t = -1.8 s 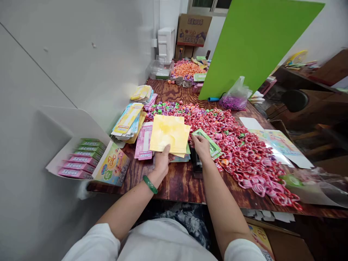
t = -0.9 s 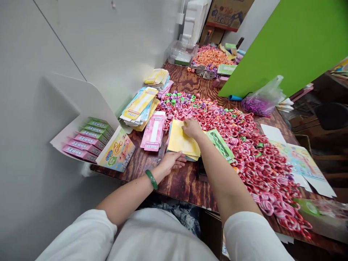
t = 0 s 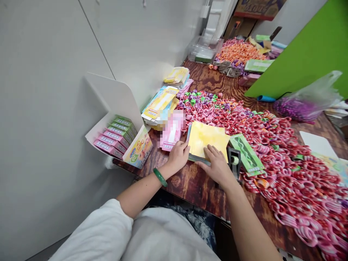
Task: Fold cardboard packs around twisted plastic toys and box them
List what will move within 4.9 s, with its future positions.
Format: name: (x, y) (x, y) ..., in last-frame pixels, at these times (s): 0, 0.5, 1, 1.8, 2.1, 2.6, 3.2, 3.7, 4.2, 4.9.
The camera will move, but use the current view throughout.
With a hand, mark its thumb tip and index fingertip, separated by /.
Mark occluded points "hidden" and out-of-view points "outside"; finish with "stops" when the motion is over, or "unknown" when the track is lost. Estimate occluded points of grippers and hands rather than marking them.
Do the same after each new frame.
yellow card sheet with white back: hidden hidden hidden (209, 136) (210, 135) (220, 134) (197, 183) (187, 191) (186, 191) (182, 195)
left hand: (188, 146)/(192, 145) (183, 150)/(194, 141) (185, 151)/(196, 142) (187, 148)/(196, 141) (190, 148)/(198, 140) (205, 140)/(208, 129) (186, 178)/(183, 166) (184, 177)/(179, 171) (176, 171)/(178, 171) (177, 172)/(176, 175)
right hand: (196, 161)/(201, 149) (199, 156)/(200, 148) (199, 155)/(198, 148) (202, 153)/(199, 148) (204, 152)/(200, 148) (222, 145)/(219, 138) (205, 187)/(210, 179) (206, 183)/(207, 180) (198, 179)/(199, 178) (196, 186)/(197, 183)

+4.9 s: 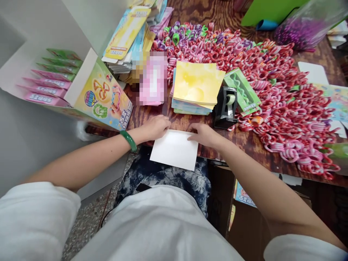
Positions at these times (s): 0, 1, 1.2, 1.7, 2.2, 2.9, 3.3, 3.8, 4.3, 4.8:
yellow card sheet with white back: (175, 149) (181, 140) (181, 137) (177, 140) (177, 133) (180, 146) (177, 148) (178, 147) (179, 141) (182, 131)
left hand: (166, 128)/(165, 132) (169, 130)/(169, 132) (169, 137)/(166, 141) (163, 148)/(162, 145) (166, 147)/(166, 145) (170, 130)/(173, 127) (169, 129)/(169, 132) (169, 135)/(168, 132) (170, 126)/(170, 127) (175, 123)/(174, 122)
right hand: (188, 139)/(189, 135) (197, 133)/(196, 134) (196, 144)/(194, 143) (186, 154)/(186, 152) (224, 149)/(227, 124) (189, 134)/(192, 137) (189, 134)/(188, 137) (188, 137)/(191, 136) (192, 129)/(193, 129) (198, 125)/(198, 126)

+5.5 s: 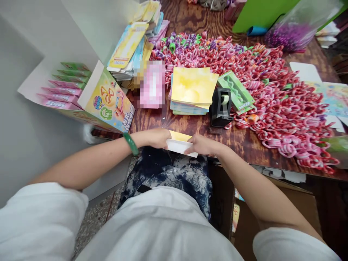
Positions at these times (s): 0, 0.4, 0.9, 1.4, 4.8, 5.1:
yellow card sheet with white back: (180, 143) (181, 127) (180, 124) (170, 125) (156, 119) (156, 119)
bunch of flat yellow cartons: (128, 46) (128, 46) (128, 46) (128, 46) (164, 75) (166, 72)
left hand: (166, 149)/(167, 146) (167, 134)/(168, 136) (168, 140)/(168, 130) (154, 130)/(157, 131) (157, 132)/(159, 135) (157, 133)/(159, 135)
right hand: (185, 153)/(187, 153) (188, 143)/(180, 137) (178, 145)/(178, 135) (164, 101)/(161, 105) (164, 51)/(169, 49) (143, 79)/(145, 69)

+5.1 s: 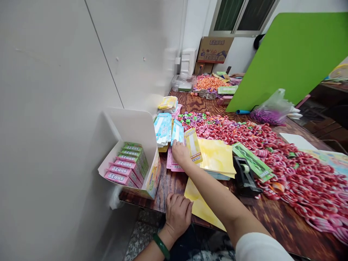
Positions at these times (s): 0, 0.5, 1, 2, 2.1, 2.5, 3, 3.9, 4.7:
bunch of flat yellow cartons: (193, 146) (193, 146) (197, 147) (179, 159) (179, 159) (181, 157) (172, 150) (180, 154) (180, 154)
flat blue carton: (177, 133) (163, 124) (162, 127) stops
yellow windowed carton: hidden hidden hidden hidden hidden hidden (185, 157) (199, 209) (197, 228)
left hand: (190, 203)/(191, 205) (189, 203)/(191, 207) (190, 204)/(191, 208) (177, 163)/(178, 159) (177, 163)/(178, 159) (177, 164)/(177, 159) (166, 168)/(166, 154) (188, 199)/(186, 199) (194, 221)/(191, 218)
right hand: (175, 148)/(175, 140) (157, 137)/(157, 134) (199, 140)/(200, 138) (178, 145)/(180, 145) (179, 145)/(180, 146) (182, 146)/(179, 148) (190, 149)/(190, 154) (205, 199)/(203, 187) (217, 227)/(215, 222)

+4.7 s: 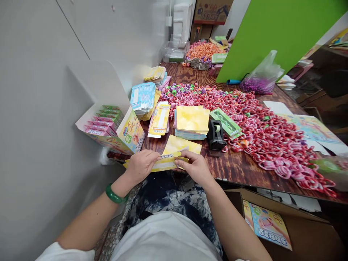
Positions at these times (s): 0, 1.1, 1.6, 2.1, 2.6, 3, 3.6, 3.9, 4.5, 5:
yellow windowed carton: (162, 162) (171, 162) (168, 161) (172, 162) (176, 153) (178, 158) (179, 152) (180, 155) (186, 164) (185, 161)
left hand: (159, 158)/(160, 159) (163, 159)/(169, 149) (162, 160)/(168, 153) (168, 162)/(167, 157) (172, 160)/(170, 145) (173, 162)/(169, 164) (173, 154)/(175, 153) (170, 160)/(169, 143) (170, 164)/(182, 161) (169, 164)/(181, 162)
right hand: (175, 159)/(176, 158) (185, 179)/(175, 165) (174, 184)/(165, 165) (179, 182)/(171, 169) (187, 164)/(179, 159) (185, 163)/(181, 160) (185, 154)/(185, 155) (185, 163)/(181, 159) (194, 160)/(185, 158) (184, 158)/(189, 163)

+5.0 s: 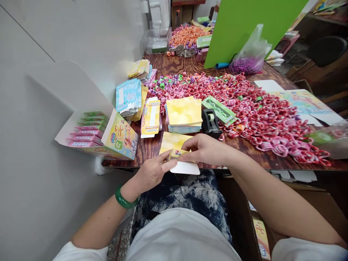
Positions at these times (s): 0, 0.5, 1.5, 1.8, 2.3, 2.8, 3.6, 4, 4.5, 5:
yellow card sheet with white back: (175, 144) (175, 144) (175, 144) (175, 144) (175, 144) (175, 144) (175, 144) (175, 144) (179, 150) (179, 153)
yellow windowed carton: (181, 160) (177, 159) (171, 161) (170, 159) (169, 161) (168, 159) (171, 156) (162, 151) (150, 149) (152, 143)
left hand: (165, 165)/(177, 162) (166, 164)/(167, 151) (156, 167)/(176, 157) (177, 167)/(152, 146) (181, 163)/(158, 148) (180, 161)/(159, 146) (180, 160)/(161, 142) (170, 156)/(150, 133) (160, 150)/(150, 130) (165, 142)/(155, 127)
right hand: (179, 158)/(185, 162) (180, 150)/(187, 160) (176, 162)/(176, 156) (174, 157)/(174, 152) (184, 160)/(171, 157) (175, 157)/(168, 150) (177, 150)/(178, 147) (183, 144)/(183, 142) (186, 145)/(190, 137) (193, 148)/(195, 143)

